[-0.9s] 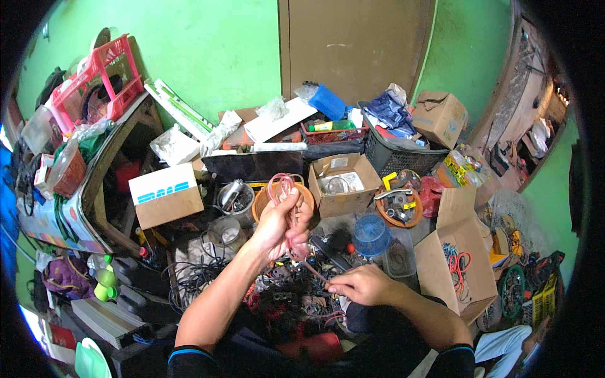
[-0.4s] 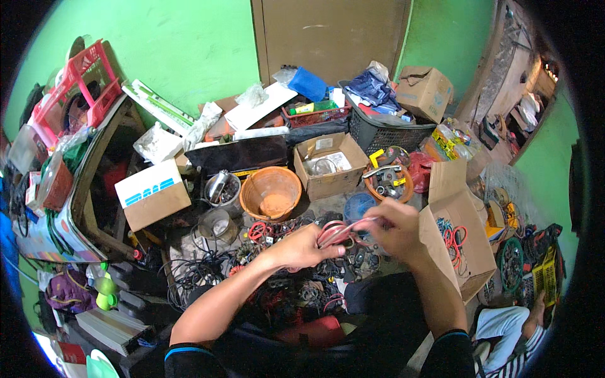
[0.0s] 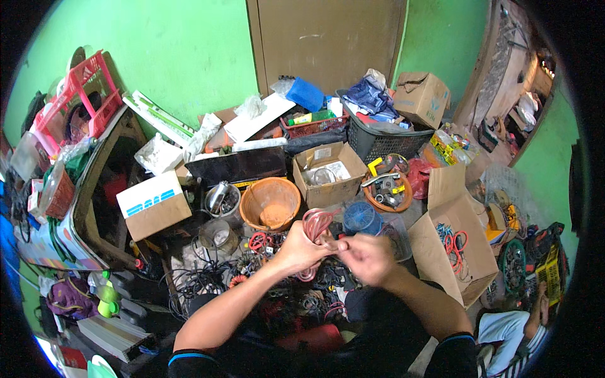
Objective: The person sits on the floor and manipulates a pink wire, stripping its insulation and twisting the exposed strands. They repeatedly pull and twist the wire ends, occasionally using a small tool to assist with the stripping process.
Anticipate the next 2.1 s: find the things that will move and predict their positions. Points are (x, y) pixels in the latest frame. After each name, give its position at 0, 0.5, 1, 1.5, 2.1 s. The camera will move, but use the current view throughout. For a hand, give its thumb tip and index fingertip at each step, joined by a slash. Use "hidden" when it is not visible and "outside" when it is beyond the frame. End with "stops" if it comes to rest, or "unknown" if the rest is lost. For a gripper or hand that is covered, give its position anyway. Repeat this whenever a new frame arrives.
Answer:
coiled pink wire: (315, 238) (293, 232) (324, 240) (340, 262) (341, 265)
left hand: (344, 240)/(335, 233) (295, 197)/(307, 208) (343, 251)/(339, 237) (357, 270)/(339, 272) (332, 272)/(334, 257)
right hand: (341, 253)/(341, 246) (324, 276)/(319, 263) (345, 253)/(345, 249) (375, 218)/(375, 214) (343, 251)/(341, 246)

